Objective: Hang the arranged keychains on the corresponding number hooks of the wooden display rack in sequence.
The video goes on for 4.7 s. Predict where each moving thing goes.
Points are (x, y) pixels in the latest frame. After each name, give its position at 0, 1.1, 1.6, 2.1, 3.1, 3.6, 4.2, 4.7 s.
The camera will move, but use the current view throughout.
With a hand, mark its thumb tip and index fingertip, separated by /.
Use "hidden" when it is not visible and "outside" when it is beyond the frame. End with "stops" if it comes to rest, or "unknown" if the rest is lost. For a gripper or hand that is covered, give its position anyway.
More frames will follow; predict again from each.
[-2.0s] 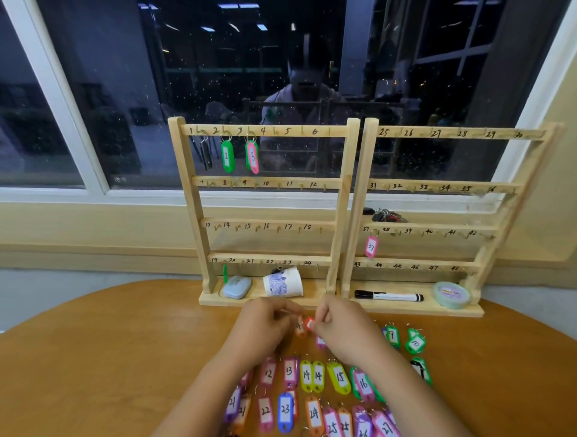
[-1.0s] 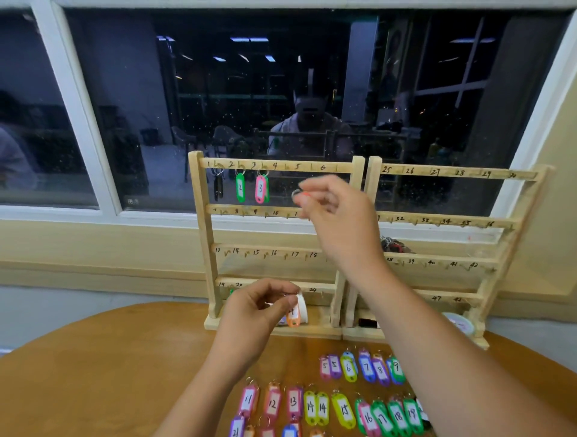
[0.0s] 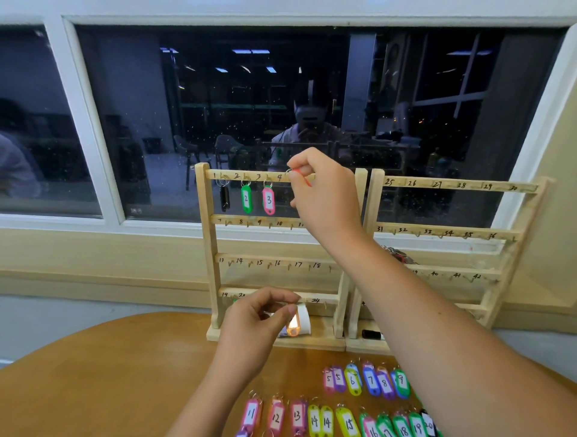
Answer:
red key tag 4: (300, 174) (295, 201) (295, 201) (295, 201) hidden hidden hidden hidden
orange key tag 4: (293, 323) (282, 217) (291, 193) (292, 203) stops
pink key tag 5: (328, 379) (328, 379) (328, 379) (328, 379) (327, 379) (327, 379) (324, 375) (307, 340)
purple key tag 5: (339, 378) (339, 378) (339, 378) (339, 378) (339, 381) (338, 378) (337, 375) (325, 303)
left hand: (291, 306)/(296, 299) (281, 198)/(283, 193) (288, 163)/(292, 162) (289, 187)/(287, 182) (328, 381)/(328, 378) (317, 375)/(327, 368) (316, 361)/(317, 355) (296, 328)/(305, 324)
right hand: (300, 172)/(290, 166) (343, 307)/(339, 295) (348, 317)/(345, 314) (353, 318)/(350, 316) (337, 365)/(331, 360) (334, 362)/(332, 362) (335, 356)/(335, 363) (329, 292)/(330, 297)

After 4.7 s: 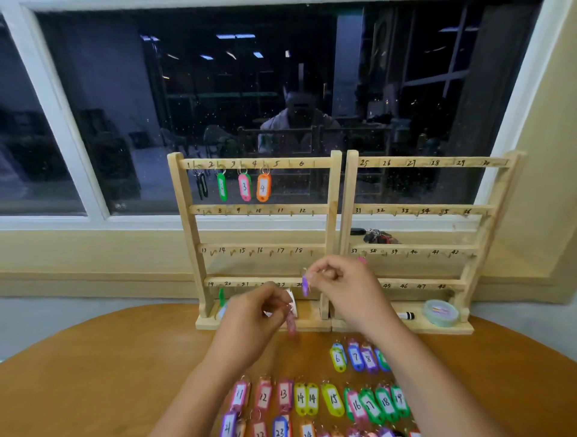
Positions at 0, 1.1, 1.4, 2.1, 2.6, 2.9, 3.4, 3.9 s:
pink key tag 5: (291, 323) (290, 210) (289, 179) (291, 186) stops
purple key tag 5: (305, 286) (292, 182) (292, 182) hidden hidden hidden hidden hidden
yellow key tag 6: (338, 359) (338, 359) (338, 359) (338, 359) (337, 358) (335, 355) (324, 354) (315, 330)
light blue key tag 6: hidden hidden hidden hidden hidden hidden (319, 350) (311, 334)
left hand: (279, 311)/(287, 307) (279, 155)/(277, 151) (283, 151)/(282, 149) (275, 259)/(277, 255) (282, 329)/(288, 329) (297, 345)/(299, 342) (307, 348)/(305, 334) (309, 318)/(306, 315)
right hand: (309, 275)/(309, 279) (306, 164)/(300, 171) (326, 188)/(317, 189) (345, 312)/(343, 316) (329, 351)/(341, 343) (333, 352)/(340, 340) (323, 353)/(327, 348) (311, 328)/(315, 324)

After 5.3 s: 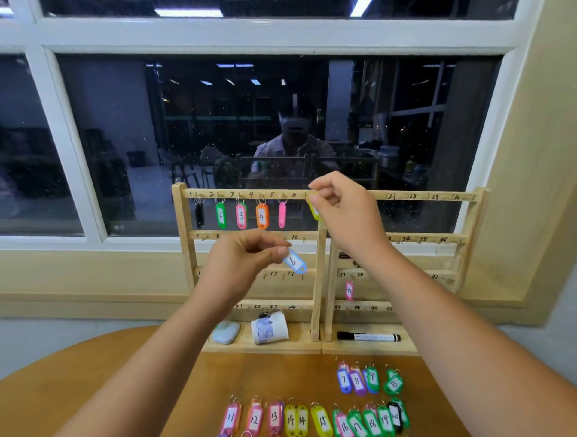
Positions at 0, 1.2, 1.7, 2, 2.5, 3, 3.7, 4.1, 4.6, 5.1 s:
yellow key tag 6: (314, 209) (301, 215) stops
light blue key tag 6: (294, 261) (306, 213) stops
blue key tag 7: (343, 379) (343, 379) (343, 379) (343, 379) (344, 381) (339, 378) (314, 338) (318, 343) (315, 339) (263, 293)
pink key tag 7: hidden hidden hidden (346, 367) hidden hidden (326, 356) (311, 357) (288, 325) (207, 256)
left hand: (285, 251)/(286, 247) (313, 196)/(309, 189) (300, 212)/(297, 206) (291, 292)/(288, 288) (303, 354)/(299, 348) (309, 363)/(305, 356) (322, 351)/(312, 335) (310, 340)/(303, 334) (281, 315)/(272, 313) (201, 244)/(199, 244)
right hand: (315, 195)/(312, 191) (336, 259)/(333, 254) (351, 306)/(348, 303) (346, 335)/(343, 334) (336, 370)/(341, 351) (339, 369)/(335, 363) (311, 336)/(315, 330) (314, 334)/(310, 324) (308, 328)/(308, 321) (259, 285)/(256, 279)

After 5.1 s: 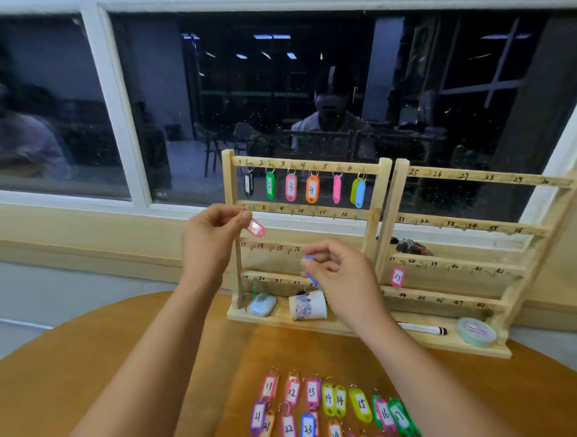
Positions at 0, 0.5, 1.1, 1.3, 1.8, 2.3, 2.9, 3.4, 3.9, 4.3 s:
blue key tag 7: (311, 270) (276, 212) (264, 202) (260, 203) (257, 211) (251, 226) stops
pink key tag 7: (254, 227) (252, 220) (253, 214) (254, 219) (253, 225) (253, 225) (253, 225) (253, 225) hidden hidden
purple key tag 8: (409, 372) (409, 372) (409, 372) (409, 372) (409, 372) (409, 372) (409, 372) (407, 373) (394, 365) (394, 366)
left hand: (249, 214)/(247, 214) (250, 204)/(245, 209) (247, 199)/(253, 205) (246, 205)/(252, 208) (252, 245)/(249, 245) (280, 284)/(281, 286) (346, 333)/(346, 335) (360, 359)/(360, 356) stops
right hand: (307, 261)/(305, 255) (272, 213)/(269, 208) (261, 202)/(259, 197) (261, 202)/(258, 195) (259, 208)/(254, 201) (302, 252)/(294, 245) (403, 352)/(404, 348) (392, 372)/(397, 350) (390, 368)/(387, 351) (388, 370)/(393, 349)

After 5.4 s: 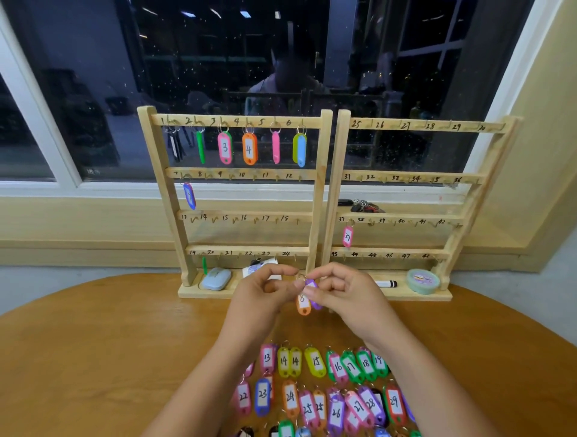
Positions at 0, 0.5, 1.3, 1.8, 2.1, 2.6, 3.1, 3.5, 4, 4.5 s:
purple key tag 8: (314, 295) (296, 267) (239, 219) (209, 193) stops
orange key tag 8: (304, 302) (271, 275) (233, 256) (217, 245) (208, 204) (203, 191) (208, 198) stops
blue key tag 9: hidden hidden hidden hidden hidden (370, 326) (370, 326) (370, 326) (371, 328) (339, 293)
left hand: (301, 279)/(297, 273) (266, 257)/(264, 254) (219, 236)/(222, 233) (207, 225)/(209, 224) (204, 180)/(204, 180) (203, 165)/(206, 168) (208, 179)/(204, 181) (266, 254)/(264, 253) (297, 281)/(294, 286) (311, 286)/(309, 286)
right hand: (307, 290)/(309, 281) (288, 253)/(286, 247) (211, 173)/(208, 174) (233, 203)/(227, 186) (287, 244)/(283, 229) (364, 267)/(360, 263) (382, 299)/(381, 297) (367, 311)/(370, 300) (363, 309)/(365, 306) (350, 289)/(349, 291)

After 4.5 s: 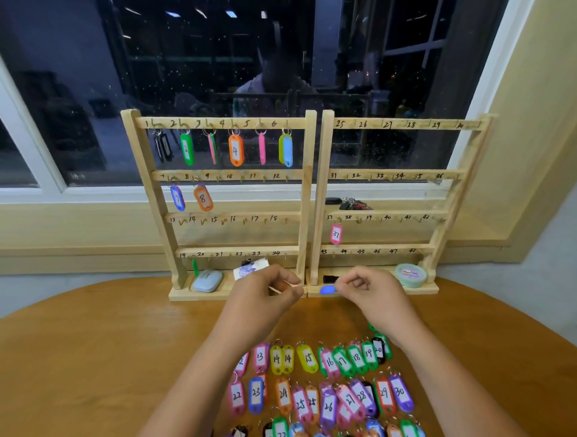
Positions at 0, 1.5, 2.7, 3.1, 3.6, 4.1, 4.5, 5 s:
green key tag 9: hidden (230, 209) (221, 198) stops
blue key tag 9: (329, 290) (227, 255) (214, 200) (217, 194) (223, 198) stops
green key tags 10: (377, 322) (377, 322) (377, 322) (377, 322) (377, 322) (379, 319) (375, 320) (356, 296)
left hand: (300, 283)/(298, 284) (224, 239)/(230, 239) (207, 182)/(211, 183) (212, 167)/(216, 176) (230, 207)/(225, 209) (276, 263)/(275, 266) (276, 259)/(276, 264) (294, 268)/(292, 270)
right hand: (339, 285)/(338, 287) (237, 189)/(239, 185) (297, 241)/(288, 235) (350, 266)/(344, 261) (387, 303)/(385, 301) (380, 312)/(374, 304) (373, 308)/(368, 304) (357, 283)/(355, 282)

